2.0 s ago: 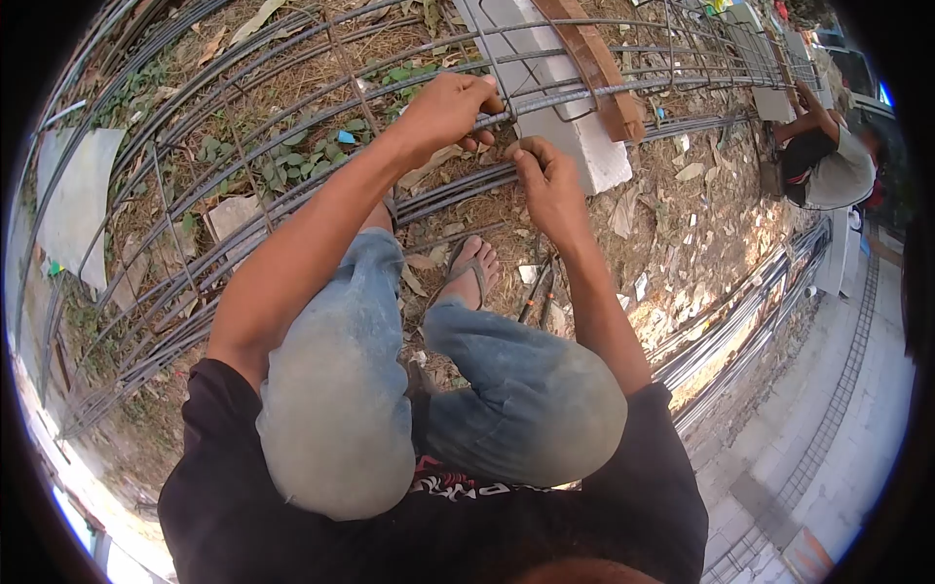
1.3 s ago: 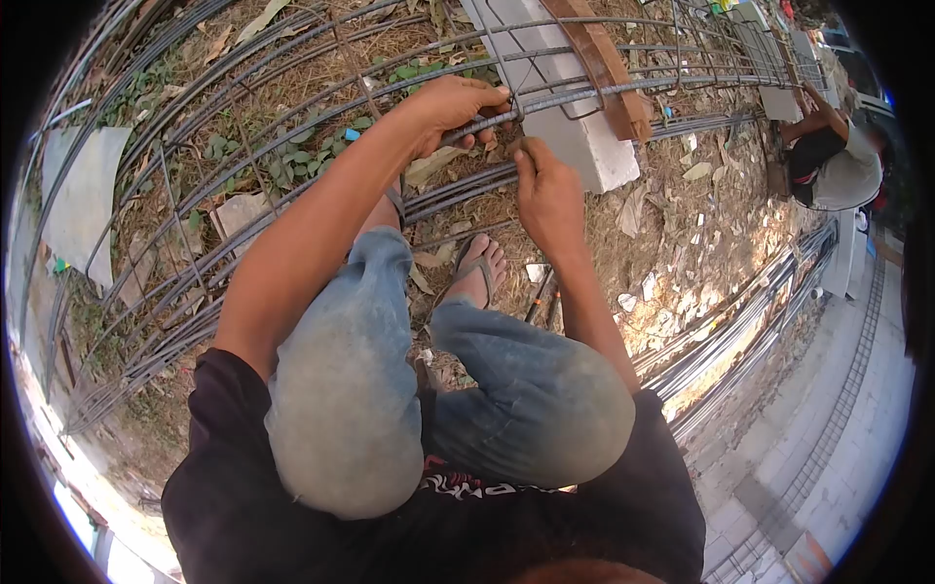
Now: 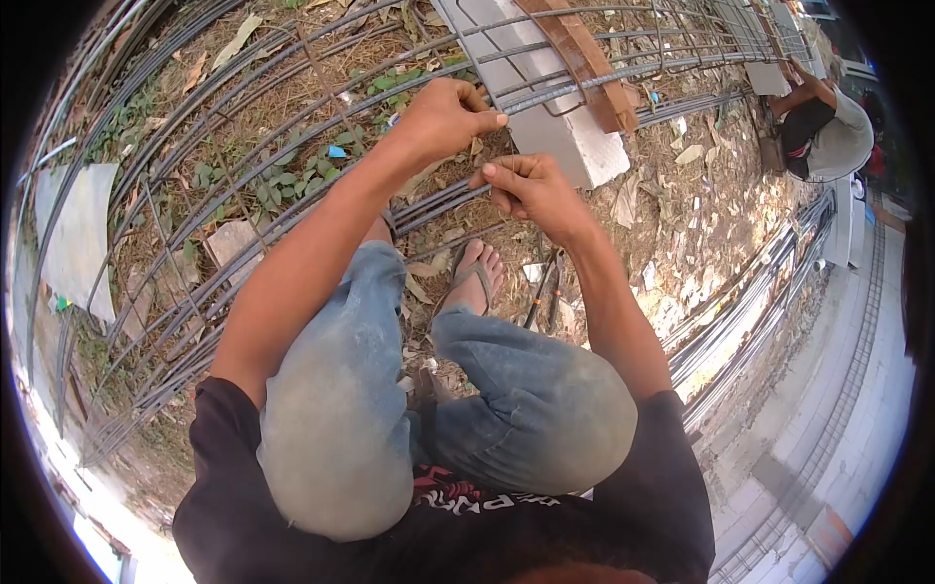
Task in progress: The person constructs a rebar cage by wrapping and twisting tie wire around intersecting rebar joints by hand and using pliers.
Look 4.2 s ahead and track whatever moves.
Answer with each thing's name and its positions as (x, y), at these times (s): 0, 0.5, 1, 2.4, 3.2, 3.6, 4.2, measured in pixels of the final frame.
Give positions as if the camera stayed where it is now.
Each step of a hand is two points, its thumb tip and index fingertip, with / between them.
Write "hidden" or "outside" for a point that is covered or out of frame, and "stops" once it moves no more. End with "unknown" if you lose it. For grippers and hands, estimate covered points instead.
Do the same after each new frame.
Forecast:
black pliers with orange-trimmed handles: (548, 288) (548, 288) (549, 288) (571, 164) (561, 177) (559, 184) (564, 177)
thin dark tie wire: (494, 158) (577, 304) (602, 273) (662, 223) (641, 203) (638, 223) (644, 217)
left hand: (506, 117)/(483, 121) (501, 94)/(486, 106) (485, 56)/(497, 83) (506, 91)/(492, 103) (506, 91)/(484, 109) stops
right hand: (486, 173)/(473, 184) (605, 300)/(601, 305) (536, 301)/(561, 293) (595, 199)/(592, 187) (558, 215)/(572, 195) (568, 211)/(572, 208) (559, 216)/(575, 195)

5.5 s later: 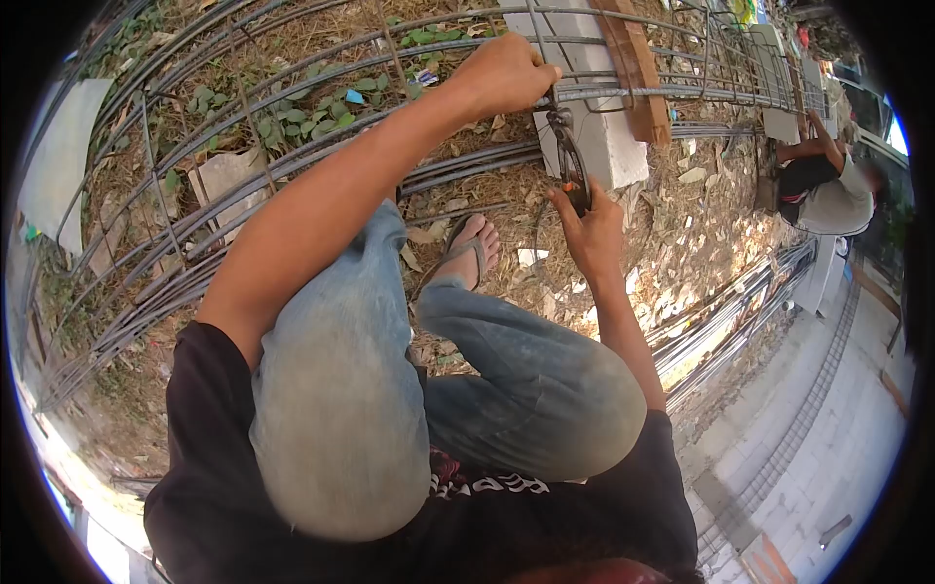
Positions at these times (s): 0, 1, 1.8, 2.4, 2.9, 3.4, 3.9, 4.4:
black pliers with orange-trimmed handles: (571, 161) (596, 180) (599, 166) (594, 183) (584, 197) (567, 239) (596, 221) (622, 309)
thin dark tie wire: (603, 226) (668, 233) (668, 234) (670, 248) (615, 252) (572, 277) (558, 230) (656, 181)
left hand: (558, 74)/(529, 91) (557, 79)/(528, 91) (560, 78)/(535, 90) (556, 82)/(529, 90) (560, 78)/(538, 87) (596, 56)/(551, 55) (571, 217)/(553, 239) (641, 237)/(607, 248)
right hand: (550, 194)/(570, 188) (620, 200)/(604, 214) (602, 228)/(628, 190) (603, 203)/(589, 218) (582, 226)/(581, 206) (553, 256)/(547, 236) (550, 244)/(551, 222) (628, 273)/(637, 260)

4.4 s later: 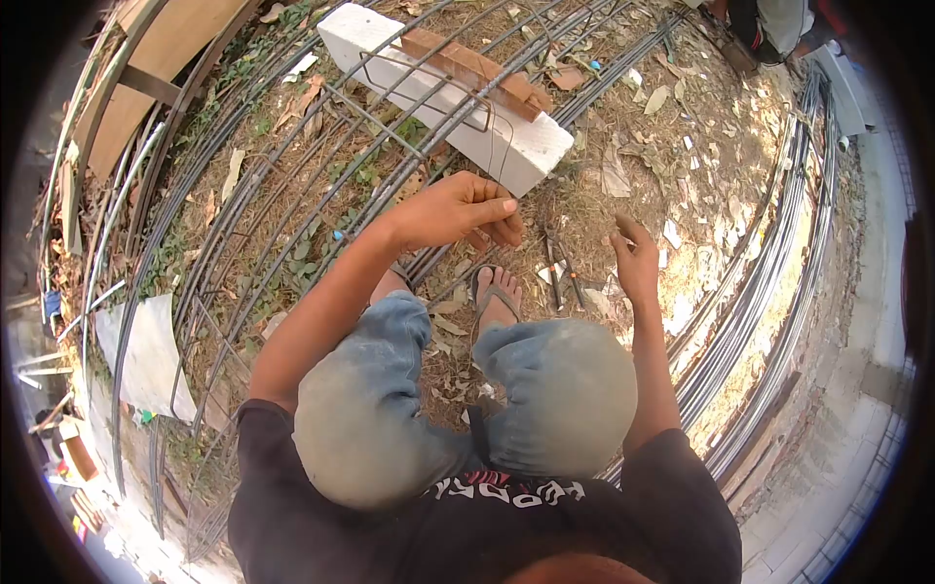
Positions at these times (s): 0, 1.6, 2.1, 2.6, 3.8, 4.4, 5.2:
thin dark tie wire: (500, 153) hidden hidden hidden (637, 312) (772, 403) hidden

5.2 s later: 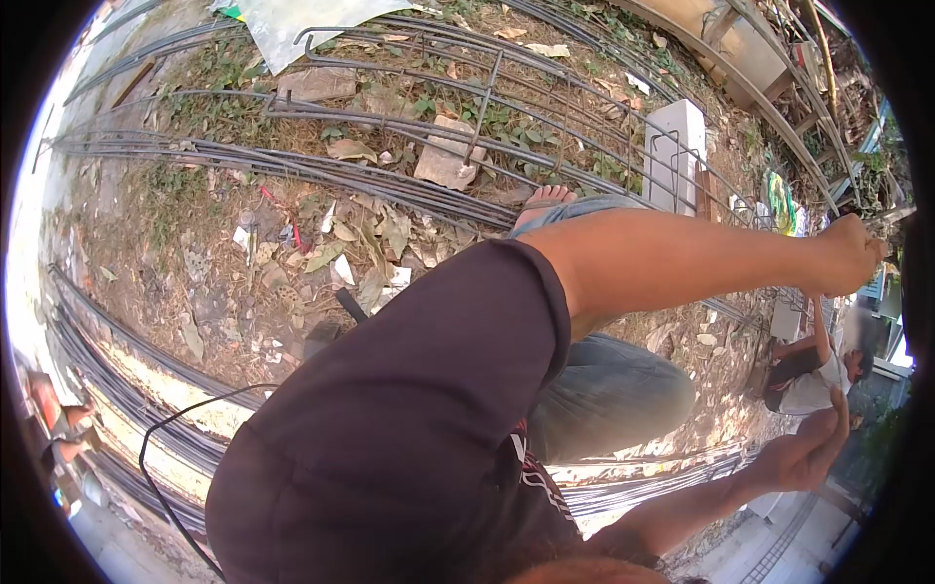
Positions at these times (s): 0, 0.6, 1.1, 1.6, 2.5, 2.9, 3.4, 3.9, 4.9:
thin dark tie wire: (843, 343) (760, 315) (745, 386) (792, 356) (779, 288) (716, 252) (712, 257) (706, 249) (707, 259)
left hand: (877, 252)/(851, 284) (882, 272)/(868, 297) (872, 195)/(862, 220) (853, 100)/(850, 131) (757, 235)/(755, 234) (712, 211)/(714, 205) (711, 205)/(710, 196) (668, 128)/(653, 120) (662, 131)/(647, 124)
right hand: (825, 391)/(824, 374) (734, 358)/(725, 343) (712, 426)/(694, 409) (739, 417)/(726, 412) (778, 294)/(778, 282) (728, 285)/(720, 280) (710, 277)/(712, 280) (699, 251)/(685, 251) (705, 260)/(709, 272)

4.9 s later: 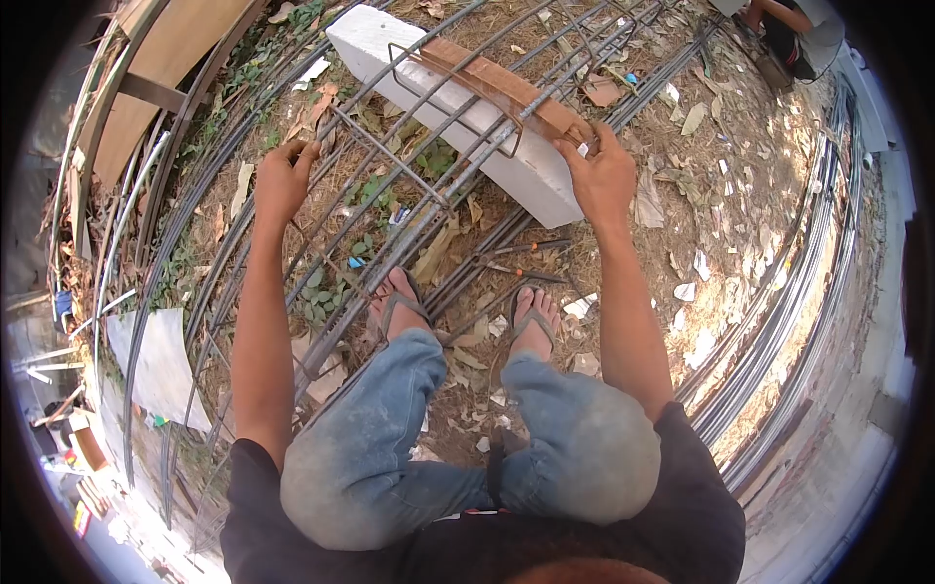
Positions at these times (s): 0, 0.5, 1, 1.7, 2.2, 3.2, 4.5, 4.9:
thin dark tie wire: (562, 131) (609, 120) (543, 186) (610, 170) (486, 205) (443, 178) (637, 152) (589, 386)
left hand: (316, 142)/(311, 152) (318, 120)/(297, 96) (442, 183)/(428, 173) (350, 119)/(337, 98) (315, 139)/(310, 154) (304, 142)/(295, 135) (491, 173)/(500, 151) (363, 434)/(353, 398)
right hand: (559, 143)/(588, 134) (604, 144)/(607, 131) (644, 222)/(614, 208) (632, 182)/(615, 203) (501, 204)/(494, 220) (451, 184)/(459, 214) (700, 207)/(674, 179) (764, 393)/(757, 362)

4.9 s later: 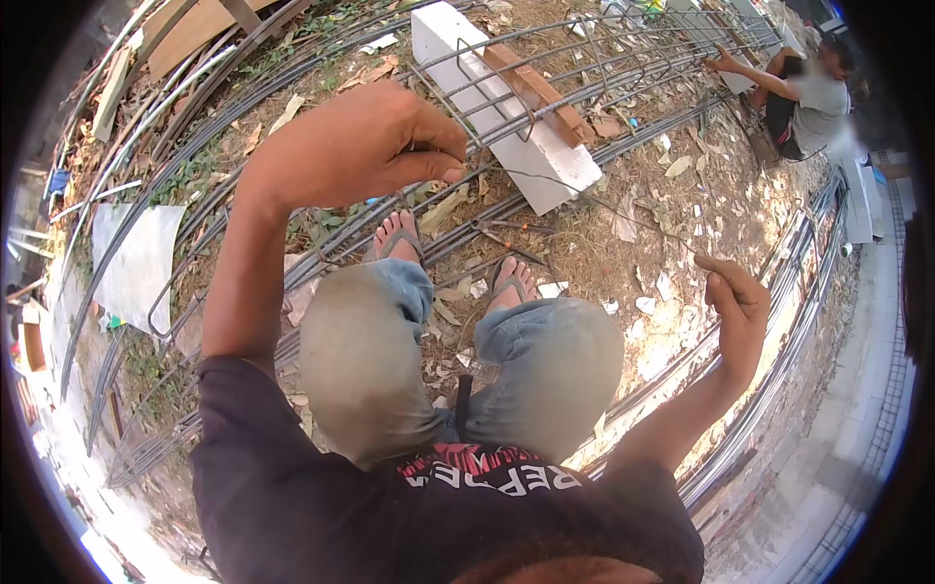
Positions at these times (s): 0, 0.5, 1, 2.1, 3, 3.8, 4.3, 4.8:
thin dark tie wire: (587, 197) (525, 382) (390, 154) (455, 124) (362, 140) (359, 137) (364, 123) (367, 134)
left hand: (454, 169)/(448, 157) (434, 396)/(428, 342) (304, 163)/(332, 158) (352, 163)/(350, 153) (355, 140)/(356, 154) (356, 134)/(352, 126) (358, 139)/(353, 132) (357, 144)/(356, 142)
right hand: (710, 277)/(702, 261) (608, 414)/(597, 369) (514, 168)/(481, 126) (602, 154)/(585, 122) (385, 147)/(374, 137) (374, 154)/(375, 146) (374, 135)/(384, 122) (369, 134)/(385, 133)

